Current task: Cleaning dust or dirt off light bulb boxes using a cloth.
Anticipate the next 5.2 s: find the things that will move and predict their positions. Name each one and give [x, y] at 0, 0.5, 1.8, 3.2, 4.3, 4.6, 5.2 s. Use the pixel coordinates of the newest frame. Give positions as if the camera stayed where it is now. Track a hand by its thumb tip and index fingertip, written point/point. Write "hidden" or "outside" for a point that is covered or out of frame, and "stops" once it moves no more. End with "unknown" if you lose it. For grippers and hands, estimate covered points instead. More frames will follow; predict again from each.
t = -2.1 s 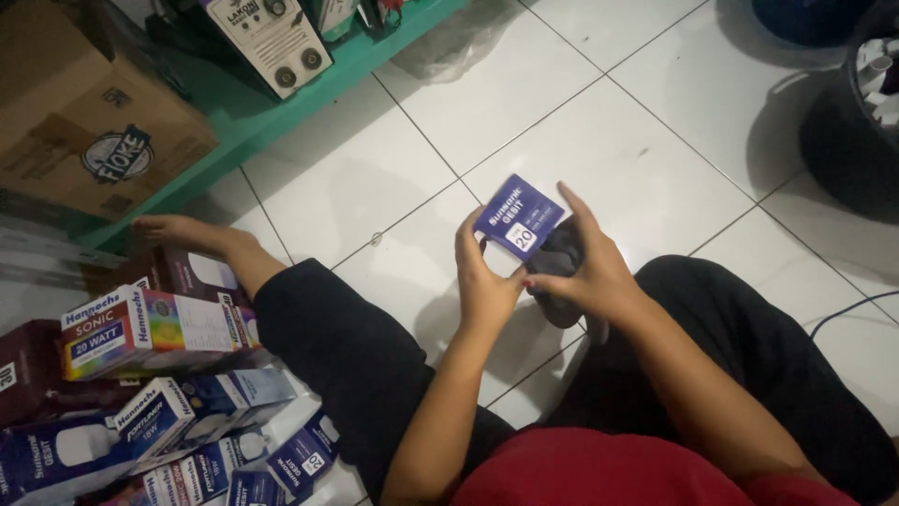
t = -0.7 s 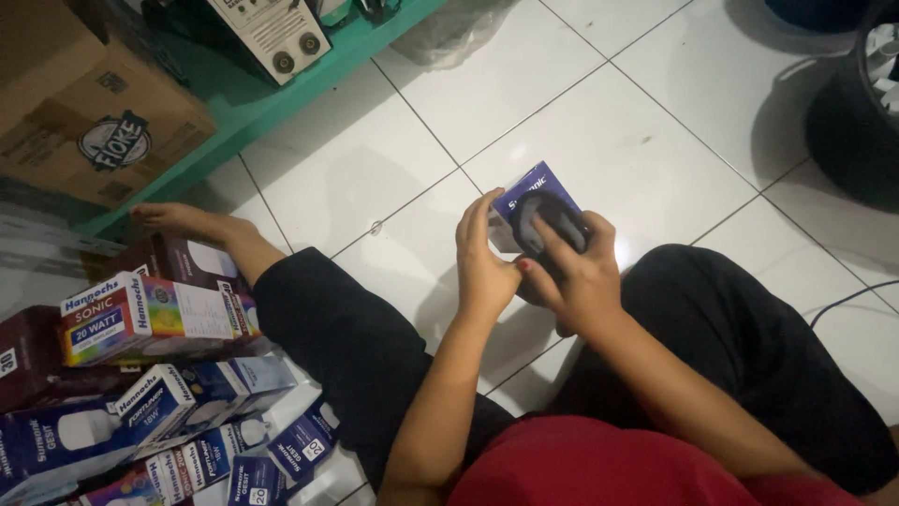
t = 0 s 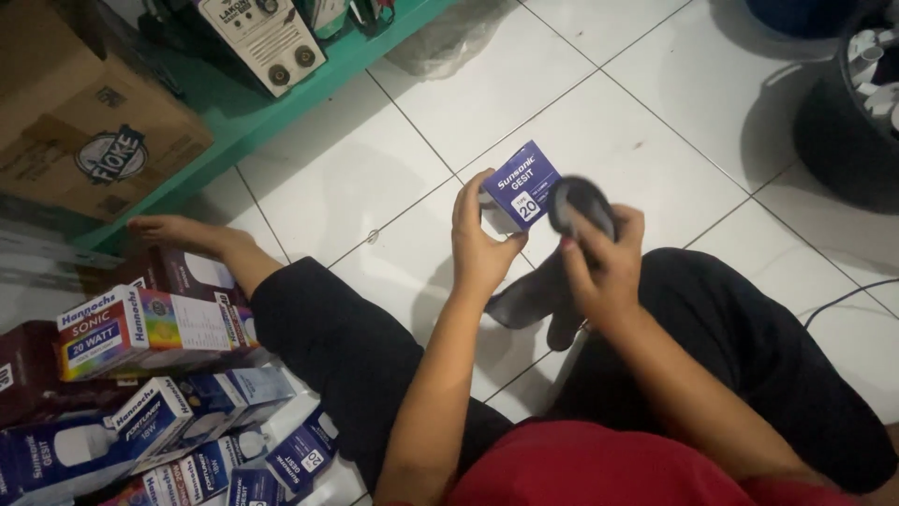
blue and white Sunsonic light bulb box: [517, 191] [533, 196] [541, 195] [538, 186] [536, 180] [524, 175] [518, 178]
dark grey and blue cloth: [567, 246] [572, 196] [586, 229] [589, 245] [599, 243] [591, 236] [525, 248]
left hand: [521, 236]/[489, 173] [546, 241]/[521, 175] [544, 237]/[518, 173] [553, 232]/[497, 175] [499, 186]/[499, 173] [493, 187]/[482, 172] [509, 194]/[480, 178]
right hand: [565, 244]/[563, 210] [538, 228]/[573, 198] [582, 236]/[583, 204] [600, 242]/[593, 219] [589, 244]/[595, 207] [584, 252]/[581, 211] [529, 277]/[517, 244]

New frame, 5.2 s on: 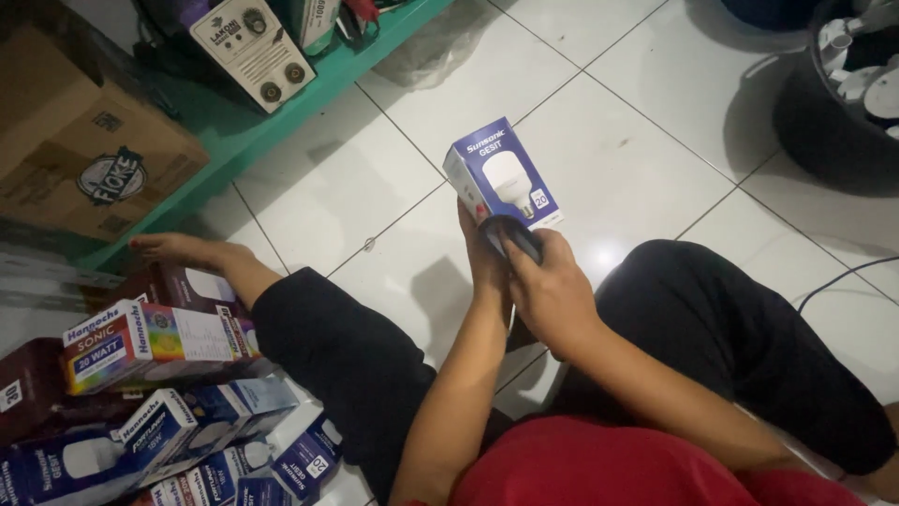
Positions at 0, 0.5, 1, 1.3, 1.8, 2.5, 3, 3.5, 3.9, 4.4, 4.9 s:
blue and white Sunsonic light bulb box: [501, 177] [491, 185] [510, 192] [518, 187] [508, 185] [521, 209] [522, 213] [523, 188] [504, 189] [518, 196] [541, 177]
dark grey and blue cloth: [511, 245] [554, 237] [557, 206] [525, 221] [504, 255] [564, 182] [540, 177] [512, 225] [530, 267] [580, 232] [615, 210]
left hand: [492, 193]/[465, 179] [460, 196]/[451, 183] [496, 202]/[474, 176] [511, 201]/[493, 176] [481, 189]/[469, 170] [512, 217]/[486, 181] [516, 222]/[490, 189] [500, 212]/[475, 186] [474, 198]/[454, 176] [476, 215]/[481, 183] [502, 207]/[495, 184]
right hand: [517, 273]/[504, 241] [540, 263]/[541, 219] [533, 237]/[556, 199] [500, 266]/[526, 223] [511, 280]/[507, 256] [536, 215]/[563, 186] [509, 227]/[550, 200] [496, 259]/[519, 234] [536, 287]/[525, 266] [565, 241]/[580, 196] [540, 240]/[621, 174]

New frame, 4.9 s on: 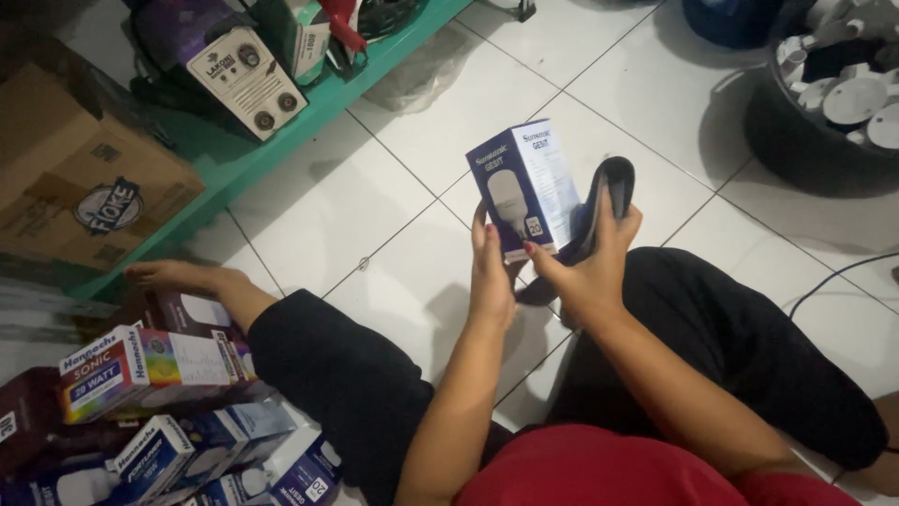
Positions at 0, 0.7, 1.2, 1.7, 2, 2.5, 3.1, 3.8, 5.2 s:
blue and white Sunsonic light bulb box: [524, 190] [483, 189] [484, 195] [488, 192] [477, 197] [490, 205] [500, 203] [502, 210] [509, 237]
dark grey and blue cloth: [596, 218] [554, 233] [522, 241] [495, 265] [500, 284] [544, 234] [526, 224] [504, 254] [533, 183]
left hand: [488, 219]/[482, 198] [458, 212]/[485, 197] [460, 214]/[464, 205] [468, 209]/[488, 206] [457, 224]/[491, 216] [464, 227]/[486, 209] [484, 235]/[498, 218] [484, 236]/[489, 215] [507, 275]/[472, 232]
right hand: [527, 250]/[600, 184] [550, 265]/[551, 203] [526, 274]/[519, 239] [500, 274]/[483, 255] [513, 298]/[490, 271] [530, 259]/[539, 211] [493, 277]/[525, 226] [491, 293]/[495, 254] [519, 202]/[502, 174]

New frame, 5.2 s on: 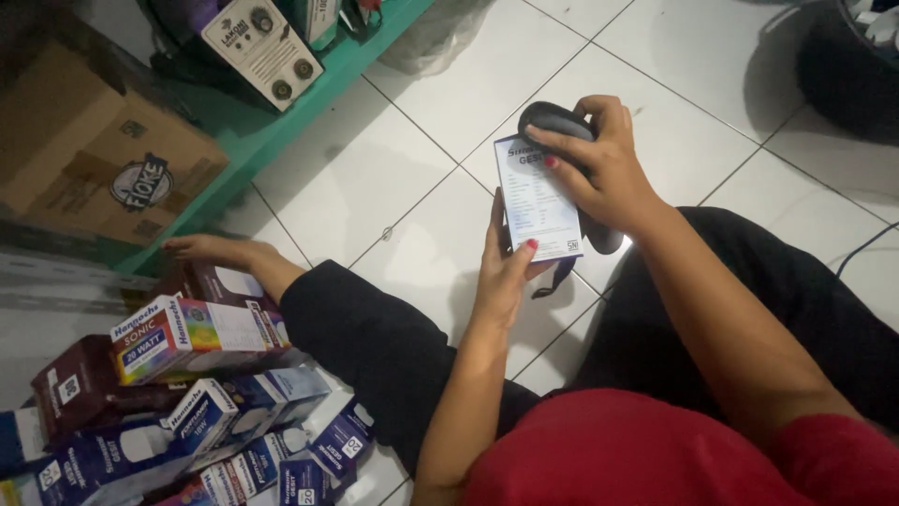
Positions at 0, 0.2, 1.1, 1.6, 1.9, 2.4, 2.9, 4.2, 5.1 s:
blue and white Sunsonic light bulb box: [537, 198] [530, 194] [532, 203] [531, 200] [537, 194] [526, 186] [540, 180] [516, 96] [526, 116]
dark grey and blue cloth: [562, 138] [567, 130] [525, 165] [562, 124] [583, 213] [574, 274] [608, 205] [570, 152] [549, 192]
left hand: [535, 238]/[497, 195] [525, 232]/[489, 194] [530, 236]/[487, 195] [535, 232]/[488, 191] [533, 231]/[488, 190] [525, 219]/[496, 184] [553, 222]/[507, 190] [520, 141]/[489, 116] [512, 152]/[487, 143]
right hand: [547, 160]/[528, 130] [558, 149]/[539, 114] [515, 204]/[497, 174] [532, 160]/[539, 100] [562, 166]/[563, 124] [560, 228]/[576, 188] [546, 257]/[604, 182] [555, 172]/[560, 126] [546, 191]/[523, 189]

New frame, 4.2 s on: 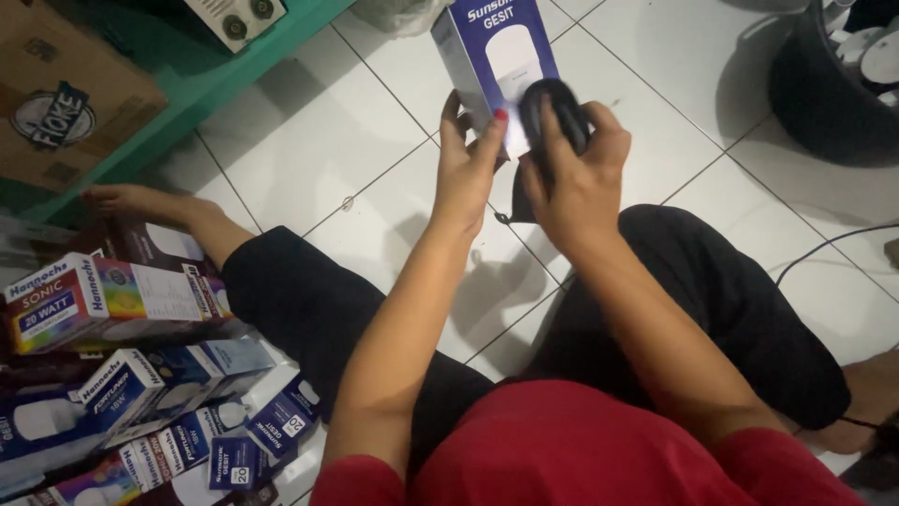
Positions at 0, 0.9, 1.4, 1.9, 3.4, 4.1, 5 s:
blue and white Sunsonic light bulb box: [499, 63] [507, 88] [489, 106] [483, 118] [461, 153] [473, 156] [467, 144]
dark grey and blue cloth: [549, 134] [523, 174] [546, 146] [514, 148] [514, 130] [494, 121] [528, 120]
left hand: [499, 114]/[468, 83] [489, 126]/[462, 113] [491, 144]/[452, 120] [478, 162]/[443, 132] [456, 201]/[436, 152] [472, 189]/[436, 151] [446, 168]/[421, 140]
right hand: [531, 153]/[543, 103] [521, 172]/[497, 168] [525, 160]/[547, 96] [472, 208]/[502, 132] [484, 155]/[499, 78] [480, 166]/[476, 108] [507, 140]/[494, 87]

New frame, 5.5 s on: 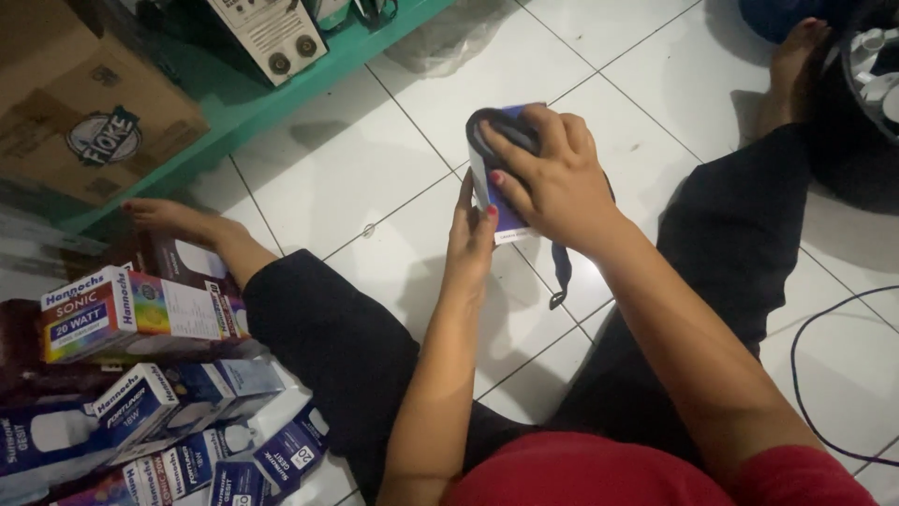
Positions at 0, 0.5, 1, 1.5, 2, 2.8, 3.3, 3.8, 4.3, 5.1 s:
blue and white Sunsonic light bulb box: [506, 176] [489, 152] [477, 163] [483, 167] [505, 142] [521, 151] [505, 162] [544, 174] [527, 173] [514, 179]
dark grey and blue cloth: [506, 138] [493, 212] [520, 241] [548, 256] [572, 198] [541, 228] [562, 201] [578, 192] [543, 209] [565, 201]
left hand: [494, 198]/[467, 169] [462, 176]/[463, 157] [464, 179]/[459, 167] [463, 200]/[486, 182] [482, 161]/[506, 157] [503, 159]/[527, 158] [467, 169]/[499, 153] [510, 185]/[526, 183] [499, 173]/[517, 177] [485, 181]/[512, 177]
right hand: [492, 177]/[481, 129] [489, 229]/[472, 205] [515, 245]/[504, 238] [544, 223]/[572, 167] [515, 222]/[580, 152] [515, 237]/[506, 214] [536, 226]/[556, 176] [520, 237]/[572, 173] [504, 252]/[526, 197] [543, 227]/[555, 174]

